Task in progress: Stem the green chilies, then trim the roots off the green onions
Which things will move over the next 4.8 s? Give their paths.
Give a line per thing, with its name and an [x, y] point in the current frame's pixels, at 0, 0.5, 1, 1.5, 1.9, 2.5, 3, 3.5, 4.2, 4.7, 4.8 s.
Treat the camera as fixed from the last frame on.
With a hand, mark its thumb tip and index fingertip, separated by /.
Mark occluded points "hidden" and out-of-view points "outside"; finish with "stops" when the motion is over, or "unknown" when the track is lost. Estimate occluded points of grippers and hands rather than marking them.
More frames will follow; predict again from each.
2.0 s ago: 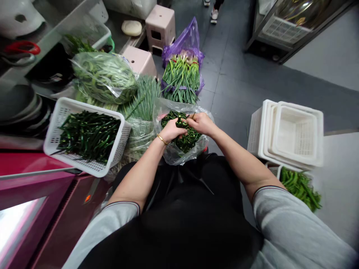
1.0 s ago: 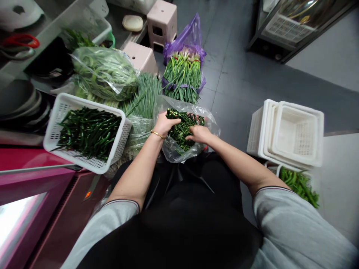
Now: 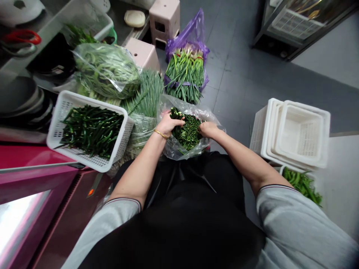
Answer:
clear plastic bag of green chilies: [188, 130] [188, 130] [188, 130] [188, 130] [187, 128] [194, 123] [189, 122] [199, 124] [194, 122] stops
handful of green chilies: [176, 114] [176, 115] [174, 115] [69, 116] hidden hidden hidden hidden hidden hidden hidden
left hand: [187, 123]/[182, 118] [189, 120]/[181, 118] [185, 120]/[177, 116] [68, 100]/[57, 104] [169, 117]/[157, 104] [170, 90]/[169, 97] [146, 85]/[149, 93] [188, 115]/[191, 103] unknown
right hand: [200, 132]/[202, 131] [202, 136]/[204, 132] [188, 137]/[192, 130] [188, 127]/[190, 125] [185, 106]/[182, 97] [201, 111]/[197, 109] [178, 132]/[175, 122] [192, 142]/[184, 132] [201, 112]/[196, 111] [197, 122]/[194, 120] [196, 124]/[193, 122]

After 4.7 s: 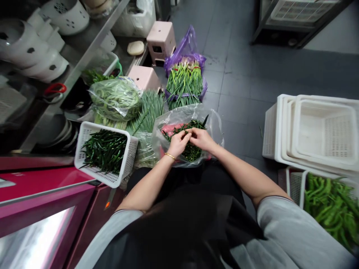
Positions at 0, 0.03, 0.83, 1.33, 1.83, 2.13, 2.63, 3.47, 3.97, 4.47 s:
handful of green chilies: hidden hidden hidden [176, 125] [169, 133] [173, 134] [176, 136] [167, 131] [172, 129] hidden
left hand: [188, 135]/[188, 136] [188, 136]/[189, 138] [187, 136]/[185, 139] [184, 125]/[181, 127] [175, 131]/[175, 134] [180, 140]/[177, 132] [184, 133]/[182, 137] [177, 130]/[175, 130] [175, 130]/[171, 130] [174, 134]/[175, 131]
right hand: [190, 137]/[187, 134] [189, 139]/[187, 137] [189, 126]/[193, 138] [180, 126]/[183, 128] [188, 128]/[191, 131] [184, 128]/[185, 127] [182, 139]/[183, 143] [176, 125]/[178, 127] [169, 122]/[170, 126] [171, 129]/[172, 130]

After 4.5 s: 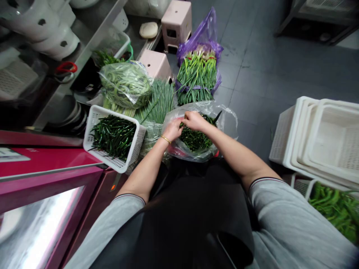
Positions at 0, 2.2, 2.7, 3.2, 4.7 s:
handful of green chilies: hidden [172, 122] [183, 127] [176, 122] [174, 128]
left hand: [185, 127]/[186, 124] [179, 113]/[175, 115] [193, 120]/[188, 122] [185, 111]/[183, 116] [185, 120]/[181, 123]
right hand: [182, 121]/[183, 122] [188, 122]/[188, 120] [189, 122]/[189, 128] [187, 113]/[184, 117] unknown

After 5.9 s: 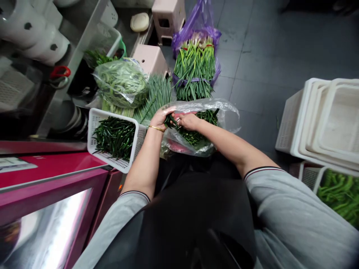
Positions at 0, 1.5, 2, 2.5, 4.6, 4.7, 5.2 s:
handful of green chilies: [169, 120] [175, 125] [186, 119] [176, 128] [181, 118] [179, 124] [175, 121]
left hand: [177, 107]/[172, 112] [183, 112]/[180, 116] [196, 123]/[194, 120] [183, 121]/[183, 121] [189, 119]/[188, 117] [188, 119]/[186, 117] [184, 116]/[181, 115]
right hand: [183, 124]/[181, 124] [199, 129]/[197, 126] [195, 115]/[196, 115] [200, 129]/[200, 128] [199, 124]/[204, 123] [198, 128]/[201, 126] [194, 114]/[197, 113]

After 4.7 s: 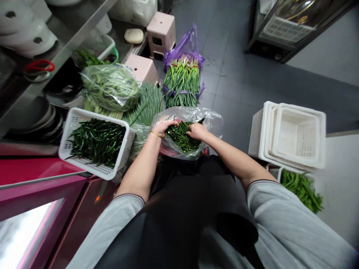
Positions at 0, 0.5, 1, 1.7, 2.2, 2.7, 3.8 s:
handful of green chilies: [171, 129] [167, 126] [176, 125] [182, 124] [168, 128] [104, 126] hidden
left hand: [179, 124]/[178, 122] [176, 121]/[173, 121] [182, 117]/[178, 115] [185, 131]/[185, 128] [175, 136]/[173, 131] [114, 126]/[105, 123] [162, 127]/[158, 131]
right hand: [186, 133]/[189, 132] [183, 121]/[186, 121] [182, 123]/[184, 125] [189, 125]/[189, 126] [184, 120]/[181, 124] unknown

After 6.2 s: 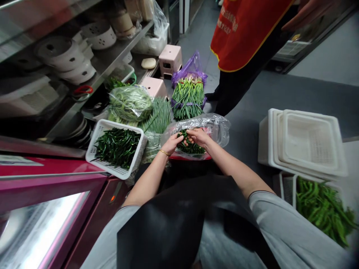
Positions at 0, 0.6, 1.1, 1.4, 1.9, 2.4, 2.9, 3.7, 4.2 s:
handful of green chilies: [182, 136] [176, 137] [183, 136] [187, 140] [173, 139] [189, 147] [176, 141] [180, 137] [179, 136]
left hand: [185, 137]/[185, 138] [183, 139]/[177, 138] [190, 136]/[186, 136] [190, 129]/[186, 132] [182, 141]/[181, 140] [193, 152]/[192, 153] [184, 141]/[181, 140] [188, 139]/[184, 138] [186, 139]/[184, 137]
right hand: [184, 130]/[188, 136] [199, 143]/[197, 140] [190, 138]/[191, 141] [187, 130]/[187, 131] [192, 138]/[196, 140] [193, 144]/[194, 146] [188, 136]/[189, 136] [192, 135]/[192, 136] [201, 142]/[201, 138]

